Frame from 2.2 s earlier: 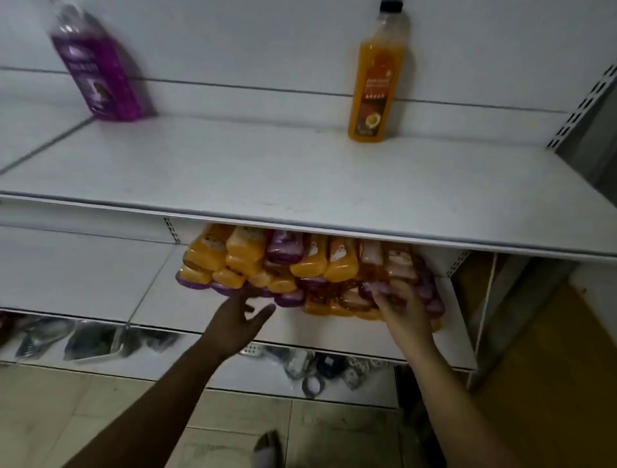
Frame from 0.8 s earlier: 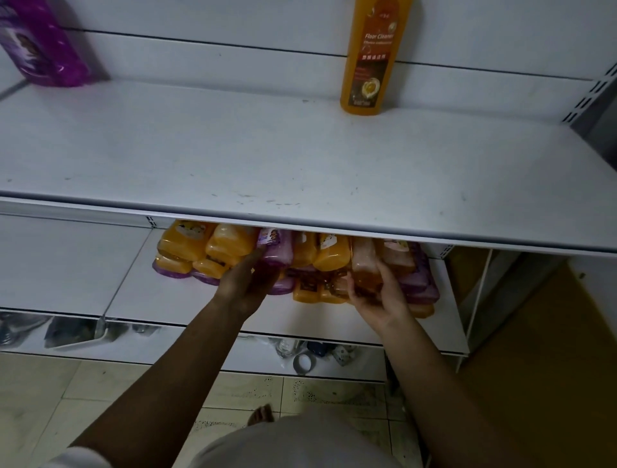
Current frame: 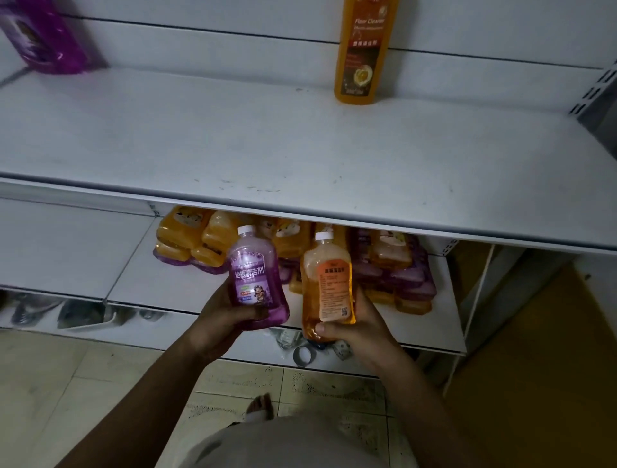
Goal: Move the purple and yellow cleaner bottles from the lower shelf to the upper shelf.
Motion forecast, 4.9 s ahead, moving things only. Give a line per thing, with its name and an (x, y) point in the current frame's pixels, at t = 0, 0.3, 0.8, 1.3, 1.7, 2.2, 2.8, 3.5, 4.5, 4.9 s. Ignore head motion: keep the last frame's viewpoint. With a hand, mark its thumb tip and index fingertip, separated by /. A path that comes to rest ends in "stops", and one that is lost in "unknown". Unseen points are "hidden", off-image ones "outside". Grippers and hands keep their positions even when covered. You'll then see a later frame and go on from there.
purple cleaner bottle with white cap: (256, 280) (204, 309) outside outside outside (90, 2) (84, 9) (92, 29) stops
clear yellow cleaner bottle with white cap: (328, 287) (293, 296) (73, 326) outside outside outside outside outside outside outside
left hand: (271, 315)/(267, 274) (230, 342)/(215, 304) outside outside outside outside outside outside outside outside
right hand: (312, 332)/(327, 286) (294, 328)/(282, 291) (47, 357)/(91, 296) outside outside outside outside outside outside outside

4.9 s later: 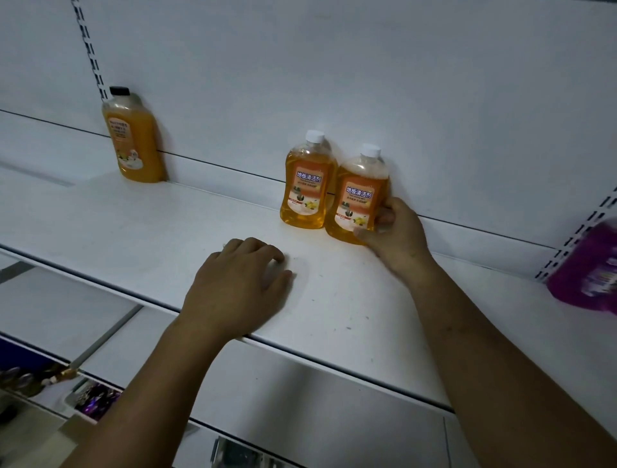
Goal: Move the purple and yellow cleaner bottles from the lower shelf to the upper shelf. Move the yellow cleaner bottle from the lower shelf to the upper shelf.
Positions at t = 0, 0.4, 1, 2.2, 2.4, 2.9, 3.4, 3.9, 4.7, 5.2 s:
wide yellow cleaner bottle with black cap: hidden hidden hidden outside outside outside outside outside outside (201, 348)
left hand: (291, 266)/(282, 252) (290, 266)/(282, 254) (292, 264)/(285, 256) outside outside outside/(598, 462) outside outside unknown
right hand: (352, 229)/(370, 203) (352, 225)/(363, 223) (347, 228)/(350, 204) outside outside outside outside outside outside (167, 399)/(203, 312)

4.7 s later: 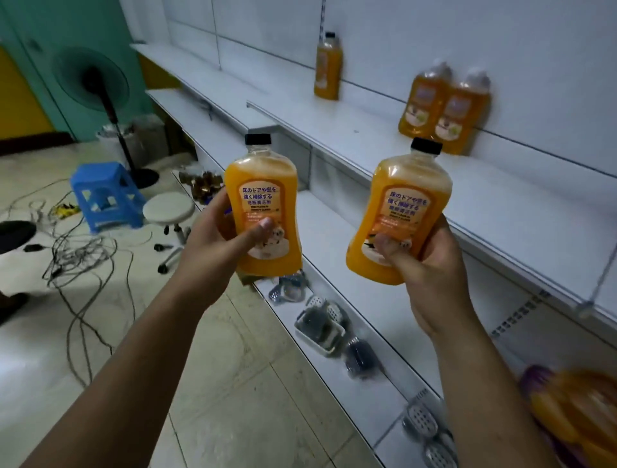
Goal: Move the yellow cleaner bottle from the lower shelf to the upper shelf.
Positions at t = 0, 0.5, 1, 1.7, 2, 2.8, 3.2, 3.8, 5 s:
wide yellow cleaner bottle with black cap: (263, 208) (237, 110) (263, 67) (329, 52) (340, 64) (344, 74) stops
wide yellow cleaner bottle with black cap: (400, 214) (333, 112) (323, 68) (355, 42) (363, 66) (364, 79) stops
left hand: (266, 224)/(258, 192) (239, 113)/(237, 101) (264, 70)/(265, 59) (329, 57)/(336, 26) (338, 68)/(352, 35) (340, 71)/(352, 37) (338, 73)/(349, 30) (322, 85)/(343, 71) (540, 458)/(575, 450)
right hand: (375, 237)/(395, 208) (315, 123)/(335, 110) (308, 76)/(329, 69) (343, 53)/(367, 37) (351, 73)/(378, 61) (356, 87)/(383, 68) (357, 87)/(383, 73) (334, 97)/(366, 82) outside

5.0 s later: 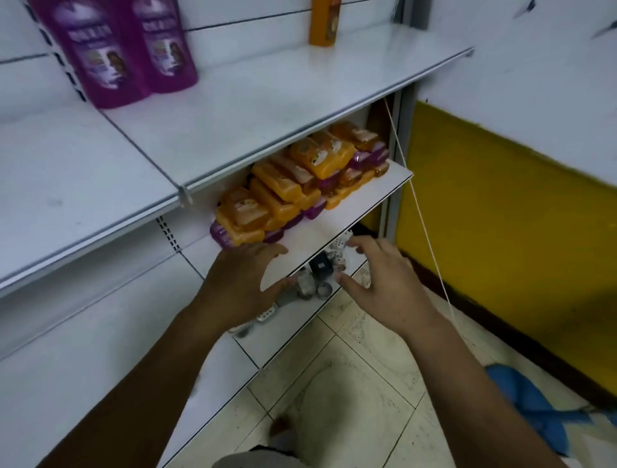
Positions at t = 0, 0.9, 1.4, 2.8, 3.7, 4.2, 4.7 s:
wide yellow cleaner bottle with black cap: (277, 180) (277, 180) (285, 188) (304, 339) hidden hidden hidden
wide yellow cleaner bottle with black cap: (314, 157) (314, 157) (325, 164) (322, 233) hidden hidden hidden
left hand: (295, 278)/(285, 249) (305, 189)/(277, 186) (292, 176)/(271, 180) (323, 327)/(275, 341) unknown
right hand: (336, 274)/(346, 242) (341, 169)/(344, 168) (323, 157)/(329, 162) (355, 245)/(325, 231) unknown

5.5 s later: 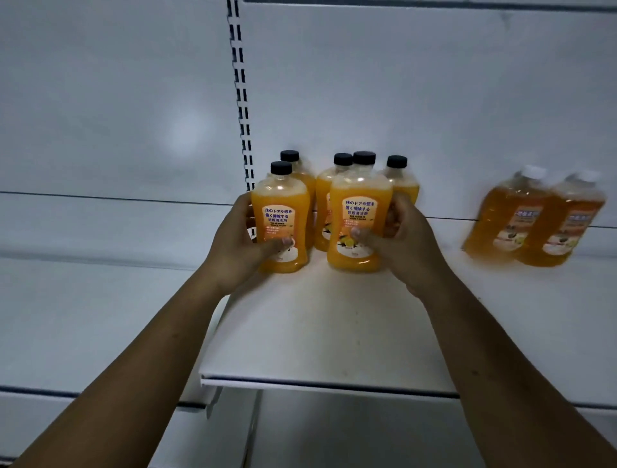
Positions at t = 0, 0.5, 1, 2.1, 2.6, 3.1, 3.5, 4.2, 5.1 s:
wide yellow cleaner bottle with black cap: (281, 219) (279, 217) (285, 215) (282, 231) hidden hidden hidden hidden hidden
wide yellow cleaner bottle with black cap: (359, 213) (342, 219) (338, 216) (337, 234) hidden hidden hidden hidden hidden
left hand: (292, 240)/(269, 198) (294, 249)/(267, 187) (292, 247)/(267, 188) (324, 384)/(317, 310) outside outside outside outside outside
right hand: (352, 228)/(369, 200) (337, 253)/(360, 208) (337, 250)/(358, 211) (470, 436)/(492, 370) outside outside outside outside outside

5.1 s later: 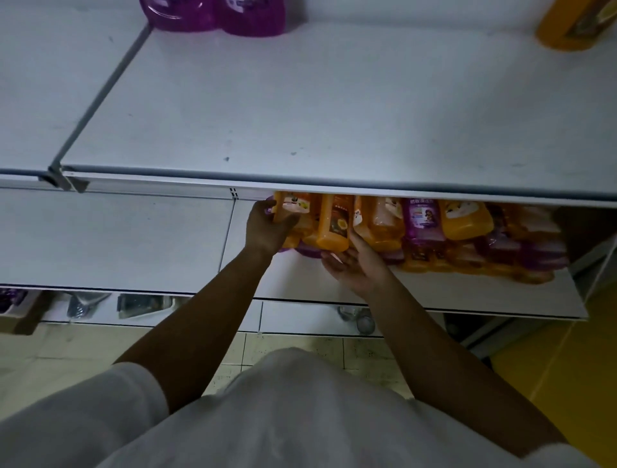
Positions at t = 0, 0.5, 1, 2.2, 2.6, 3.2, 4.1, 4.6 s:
clear yellow cleaner bottle with white cap: (294, 210) (290, 235) (348, 272) outside outside outside outside outside
slim orange-yellow cleaner bottle with black cap: (335, 222) (343, 242) (449, 274) outside outside outside outside hidden
left hand: (300, 216)/(282, 204) (283, 253)/(287, 244) (369, 306)/(357, 262) outside outside outside (277, 71)/outside unknown
right hand: (343, 227)/(334, 240) (347, 261)/(343, 253) (430, 300)/(437, 265) outside outside outside (479, 141)/outside outside

